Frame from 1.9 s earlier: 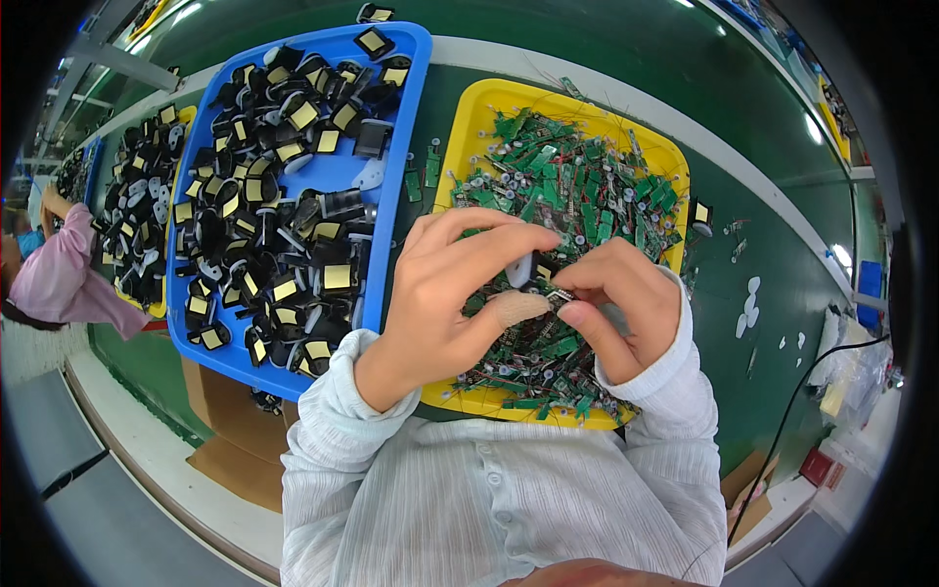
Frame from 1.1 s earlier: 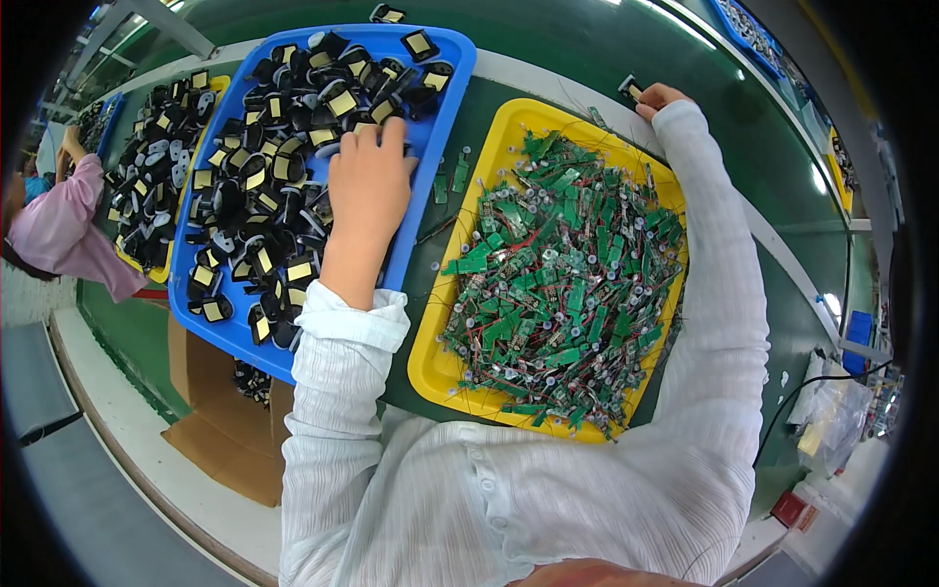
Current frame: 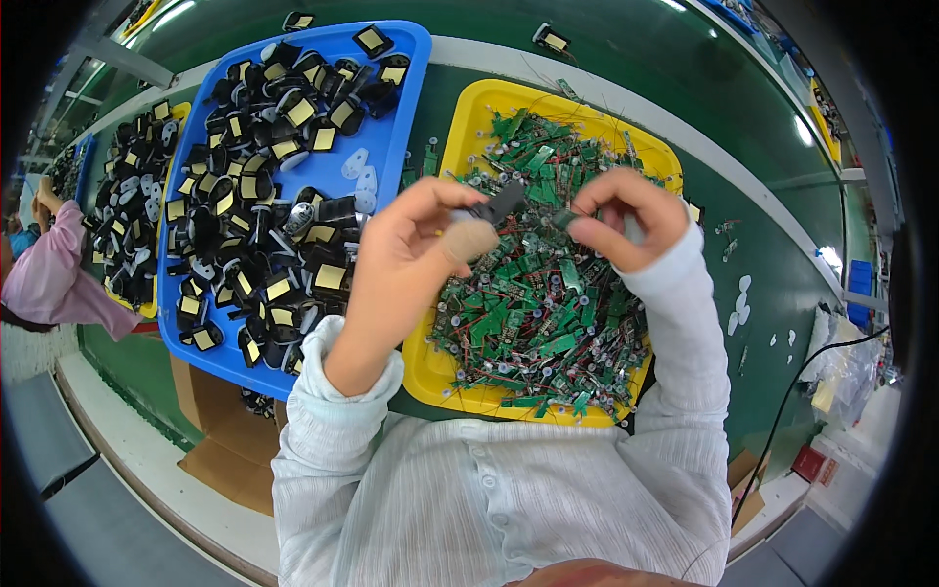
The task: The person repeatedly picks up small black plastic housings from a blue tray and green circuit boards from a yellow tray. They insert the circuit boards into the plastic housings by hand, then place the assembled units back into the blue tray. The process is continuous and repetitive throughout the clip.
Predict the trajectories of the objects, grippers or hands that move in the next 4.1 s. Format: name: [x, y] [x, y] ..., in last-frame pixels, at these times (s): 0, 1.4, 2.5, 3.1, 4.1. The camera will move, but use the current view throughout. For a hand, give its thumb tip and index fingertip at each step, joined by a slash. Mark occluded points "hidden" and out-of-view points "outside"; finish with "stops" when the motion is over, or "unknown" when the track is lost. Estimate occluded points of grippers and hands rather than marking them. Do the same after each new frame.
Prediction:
black plastic housing: [499, 204] [544, 236] [536, 257] [530, 279] [534, 282]
green circuit board with wires: [566, 219] hidden [551, 276] [574, 269] [560, 292]
left hand: [489, 234]/[480, 206] [529, 289]/[517, 251] [550, 305]/[533, 238] [532, 290]/[541, 233] [531, 296]/[528, 242]
right hand: [566, 239]/[575, 215] [563, 308]/[568, 308] [558, 293]/[565, 276] [579, 285]/[583, 261] [568, 303]/[571, 273]

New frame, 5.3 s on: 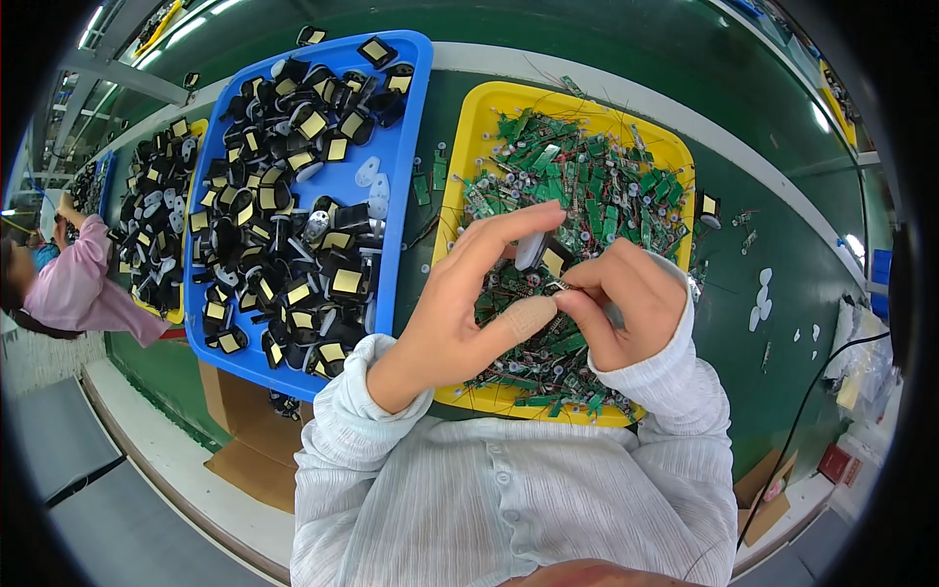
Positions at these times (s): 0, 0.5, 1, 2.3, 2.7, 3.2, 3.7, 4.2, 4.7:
black plastic housing: [543, 257] [533, 265] [526, 264] [582, 49] stops
black plastic housing: hidden hidden hidden [321, 178] [368, 189] [424, 197] [463, 237] [489, 216] [537, 246]
green circuit board with wires: hidden hidden hidden hidden hidden hidden hidden [613, 228] [580, 263]
left hand: [532, 302]/[547, 218] [539, 292]/[551, 227] [534, 303]/[550, 223] [313, 182]/[315, 172] [347, 177]/[377, 165] [427, 209]/[433, 198] [444, 227]/[446, 224] [495, 248]/[488, 212] [539, 295]/[523, 242]
right hand: [567, 303]/[578, 289] [566, 305]/[578, 288] [565, 300]/[572, 287] [654, 126]/[653, 108] [559, 234]/[572, 219] [562, 232]/[579, 214] [551, 293]/[576, 274] [592, 242]/[604, 225] [574, 272]/[589, 260]

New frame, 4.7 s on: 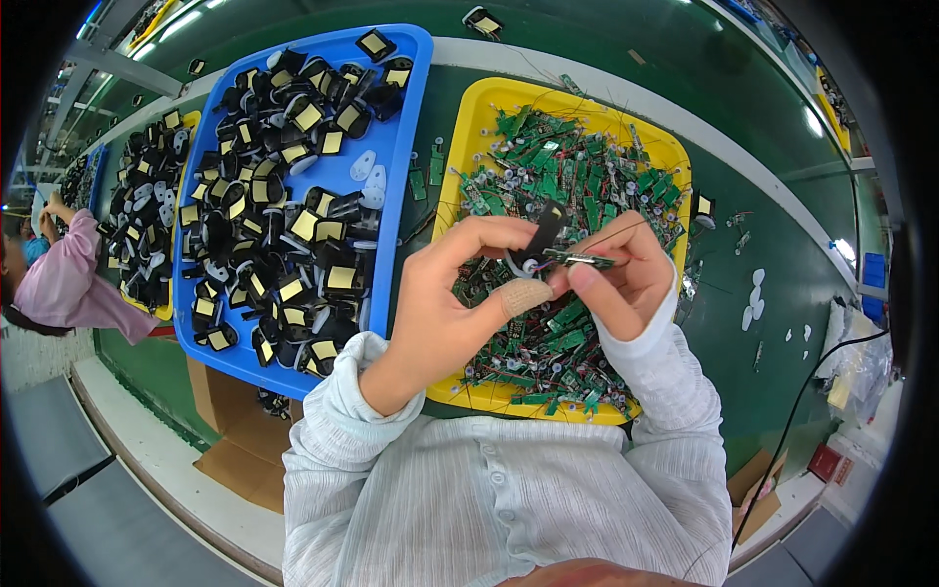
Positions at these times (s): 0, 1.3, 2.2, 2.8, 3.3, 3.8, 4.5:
black plastic housing: [538, 242] [497, 230] [561, 261] [550, 252] [542, 254] [536, 257] [504, 258]
green circuit board with wires: [581, 260] [630, 252] [598, 281] [586, 300] [559, 296] [552, 285] [556, 294]
left hand: [540, 292]/[523, 238] [486, 275]/[490, 230] [554, 316]/[542, 265] [553, 312]/[532, 267] [531, 305]/[524, 266] [531, 299]/[527, 262] [505, 283]/[506, 212]
right hand: [575, 269]/[590, 257] [641, 254]/[641, 229] [568, 292]/[599, 274] [567, 302]/[597, 287] [555, 321]/[577, 274] [541, 309]/[553, 284] [566, 317]/[560, 287]

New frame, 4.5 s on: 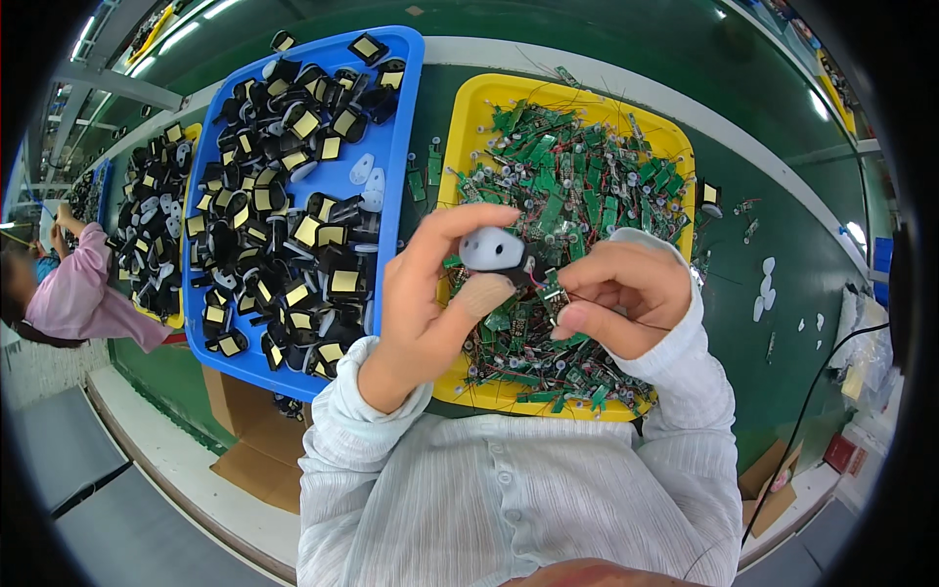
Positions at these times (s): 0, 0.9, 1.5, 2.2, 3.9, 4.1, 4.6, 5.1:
black plastic housing: [499, 257] [518, 267] [523, 274] [539, 345] [636, 325] [630, 323] [569, 245] [542, 242]
green circuit board with wires: [553, 292] [557, 287] [555, 294] [601, 427] [699, 428] [691, 400] [604, 290] [579, 272]
left hand: [502, 283]/[498, 211] [531, 293]/[525, 229] [529, 297]/[532, 229] [578, 423]/[610, 389] [696, 444]/[725, 375] [683, 405]/[715, 345] [606, 312]/[612, 208] [560, 277]/[559, 196]
right hand: [564, 315]/[558, 284] [559, 303]/[578, 278] [554, 301]/[574, 297] [606, 438]/[608, 418] [695, 448]/[699, 421] [689, 418]/[688, 396] [605, 312]/[625, 301] [752, 283]/[616, 221]

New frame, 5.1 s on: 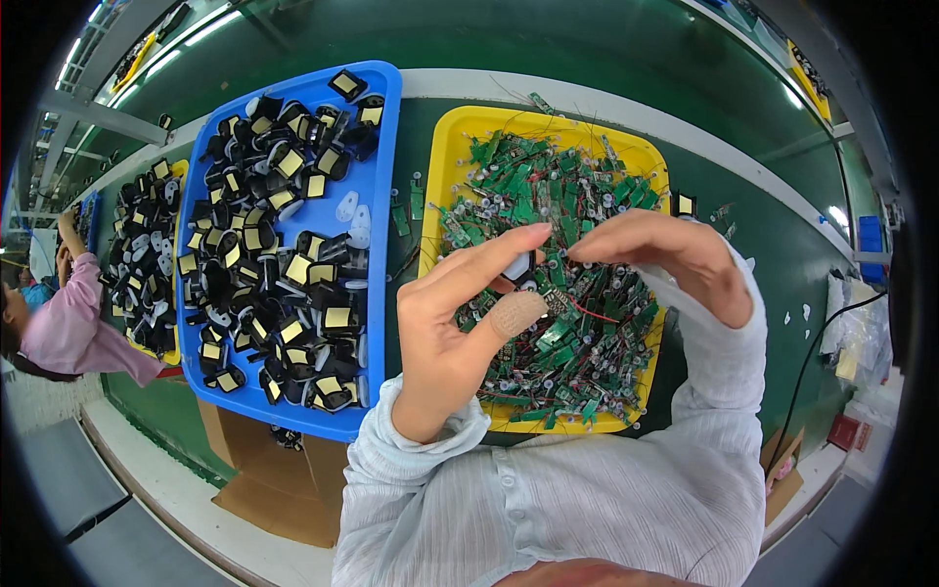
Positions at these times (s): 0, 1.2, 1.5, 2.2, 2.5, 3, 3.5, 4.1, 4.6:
black plastic housing: [522, 270] [566, 49] stops
black plastic housing: hidden hidden [312, 187] [456, 211] [510, 248] [515, 254] [522, 258] [513, 263] [501, 260]
green circuit board with wires: hidden hidden hidden [520, 269] [553, 270] [528, 288] [525, 297] [513, 299] [526, 288]
left hand: [539, 307]/[534, 231] [302, 209]/[277, 203] [330, 187]/[317, 188] [460, 252]/[447, 217] [503, 289]/[498, 243] [525, 311]/[504, 266] [521, 309]/[511, 273] [493, 301]/[496, 266] [507, 301]/[489, 257]
right hand: [716, 301]/[589, 250] [593, 56]/[599, 47] [597, 245]/[597, 217] [520, 287]/[540, 264] [547, 274]/[537, 270] [530, 299]/[542, 285] [524, 307]/[534, 293] [518, 318]/[524, 295] [531, 315]/[530, 287]

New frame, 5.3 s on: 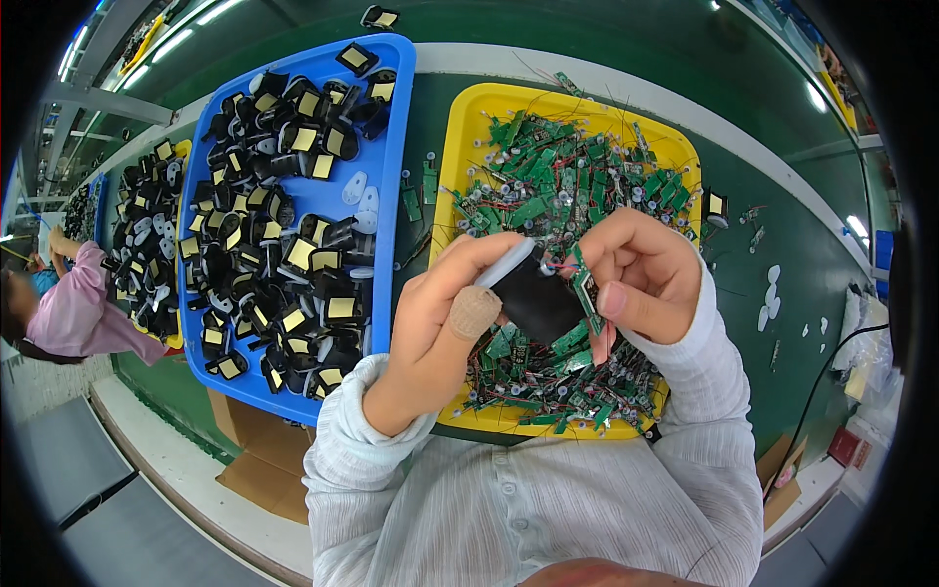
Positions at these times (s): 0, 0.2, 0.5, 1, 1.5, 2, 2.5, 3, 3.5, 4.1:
black plastic housing: [531, 292] [535, 292] [538, 295] [538, 300] [533, 271] [529, 291] [607, 25] [572, 32] stops
black plastic housing: hidden hidden hidden hidden hidden hidden hidden hidden [357, 178] [420, 190]
green circuit board with wires: [585, 291] [582, 292] [581, 293] [570, 312] [549, 302] [561, 301] hidden hidden hidden hidden
left hand: [502, 298]/[521, 240] [502, 295]/[523, 246] [514, 302]/[524, 252] [528, 309]/[540, 256] [548, 315]/[547, 213] [554, 319]/[555, 240] [349, 183]/[333, 171] [349, 193]/[333, 190] [386, 183]/[345, 148] [440, 225]/[415, 188]
right hand: [591, 296]/[573, 256] [588, 298]/[570, 260] [584, 310]/[576, 265] [574, 333]/[583, 309] [564, 318]/[575, 300] [574, 309]/[573, 288] [633, 49]/[631, 40] [672, 62]/[667, 50] [575, 273]/[576, 251] [539, 283]/[523, 269]

